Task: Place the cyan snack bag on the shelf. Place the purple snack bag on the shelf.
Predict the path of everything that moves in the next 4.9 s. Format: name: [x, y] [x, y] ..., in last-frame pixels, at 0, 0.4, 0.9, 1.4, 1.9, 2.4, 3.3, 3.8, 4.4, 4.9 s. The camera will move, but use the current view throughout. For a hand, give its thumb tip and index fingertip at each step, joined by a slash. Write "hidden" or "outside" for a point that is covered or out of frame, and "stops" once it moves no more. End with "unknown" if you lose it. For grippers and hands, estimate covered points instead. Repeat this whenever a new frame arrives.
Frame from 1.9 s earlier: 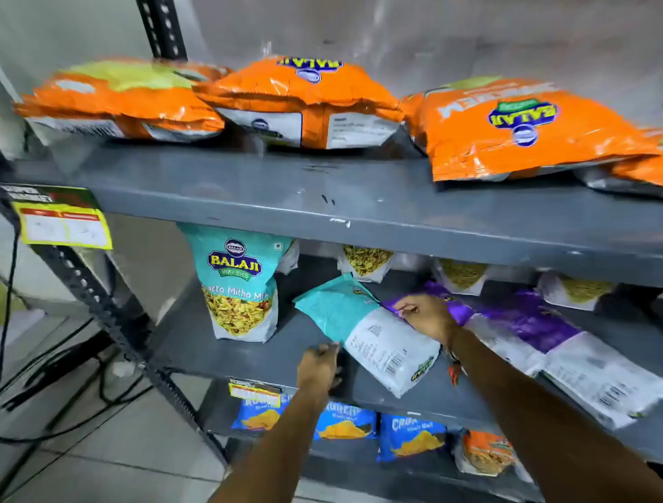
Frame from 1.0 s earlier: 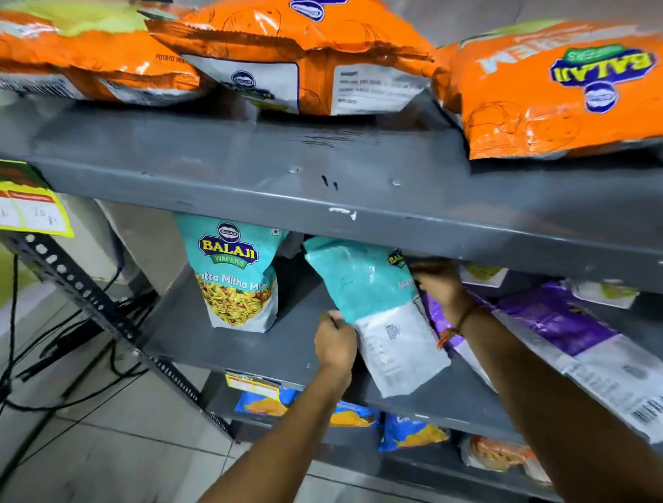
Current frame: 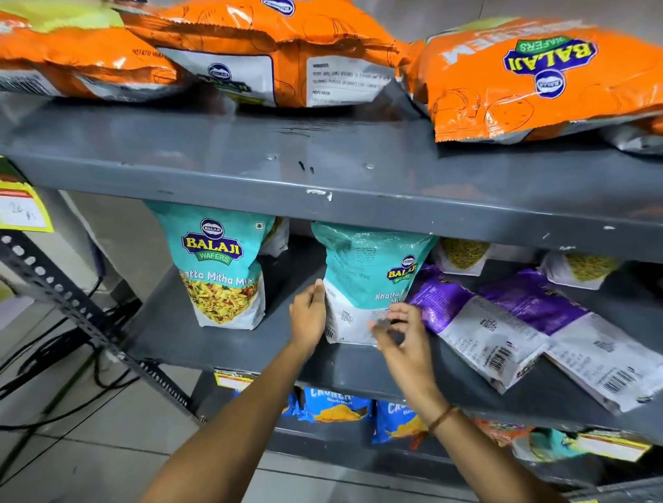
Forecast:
purple Aloo Sev snack bag: [477, 327] [477, 327] [477, 327] [477, 327] [477, 327] [477, 330] [510, 303] [511, 308] [526, 318] [512, 310]
left hand: [320, 282]/[333, 296] [364, 350]/[370, 338] [352, 314]/[344, 270] [360, 324]/[329, 280] [450, 362]/[433, 348] [458, 338]/[459, 346] [469, 294]/[471, 305] [467, 312]/[465, 315] [522, 369]/[522, 358] [503, 339]/[476, 306]
right hand: [370, 325]/[386, 309] [345, 323]/[386, 299] [394, 316]/[388, 290] [395, 305]/[392, 291] [534, 332]/[528, 313] [521, 325]/[517, 333] [557, 318]/[553, 321] [545, 350]/[559, 340] [527, 353]/[541, 341] [538, 327]/[531, 319]

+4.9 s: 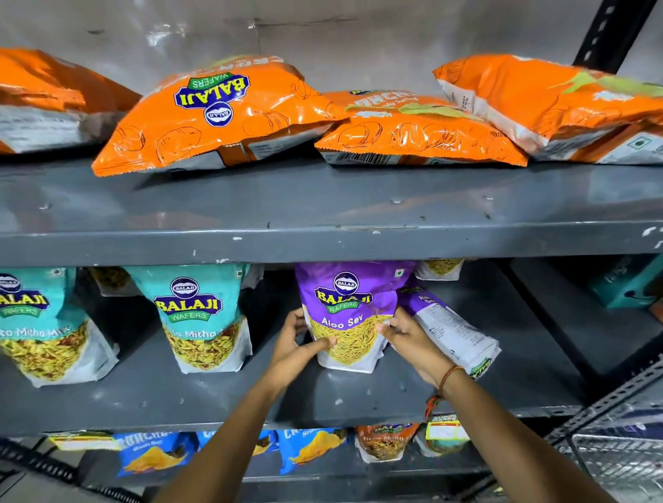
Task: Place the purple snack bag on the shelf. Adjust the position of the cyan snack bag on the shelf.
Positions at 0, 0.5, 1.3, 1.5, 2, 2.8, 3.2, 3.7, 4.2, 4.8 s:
purple Aloo Sev snack bag: [448, 330] [448, 330] [426, 335] [435, 322] [460, 306] [480, 305] [463, 304] [462, 303] [466, 300] [482, 312]
left hand: [334, 345]/[318, 316] [399, 387]/[392, 384] [414, 343]/[409, 354] [424, 336]/[427, 337] [430, 320]/[432, 315] [503, 383]/[506, 366] [465, 333]/[426, 291] [476, 332]/[439, 314] [462, 345]/[426, 316] [325, 357]/[291, 324]
right hand: [377, 326]/[377, 319] [451, 329]/[452, 310] [459, 322]/[461, 324] [489, 314]/[484, 312] [514, 323]/[506, 321] [492, 349]/[510, 317] [508, 322]/[497, 306] [508, 318]/[499, 306] [517, 321]/[527, 296] [384, 361]/[400, 325]

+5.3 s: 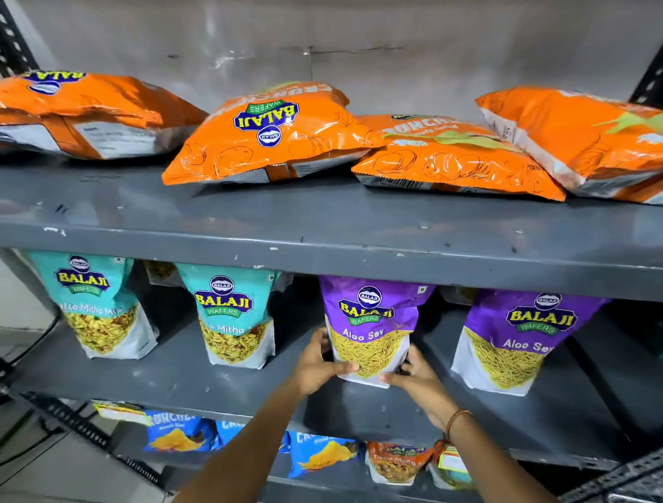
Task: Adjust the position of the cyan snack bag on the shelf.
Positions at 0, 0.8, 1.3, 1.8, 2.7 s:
cyan Balaji snack bag: [231, 314] [231, 314] [239, 319] [236, 322] [241, 324]
purple Aloo Sev snack bag: [370, 329] [383, 337] stops
left hand: [354, 373]/[335, 340] [263, 353]/[232, 348] [219, 360]/[212, 324] [213, 368]/[204, 338] [99, 350]/[88, 319]
right hand: [380, 381]/[386, 356] [287, 384]/[299, 349] [232, 364]/[268, 329] [235, 375]/[257, 341] [115, 353]/[142, 320]

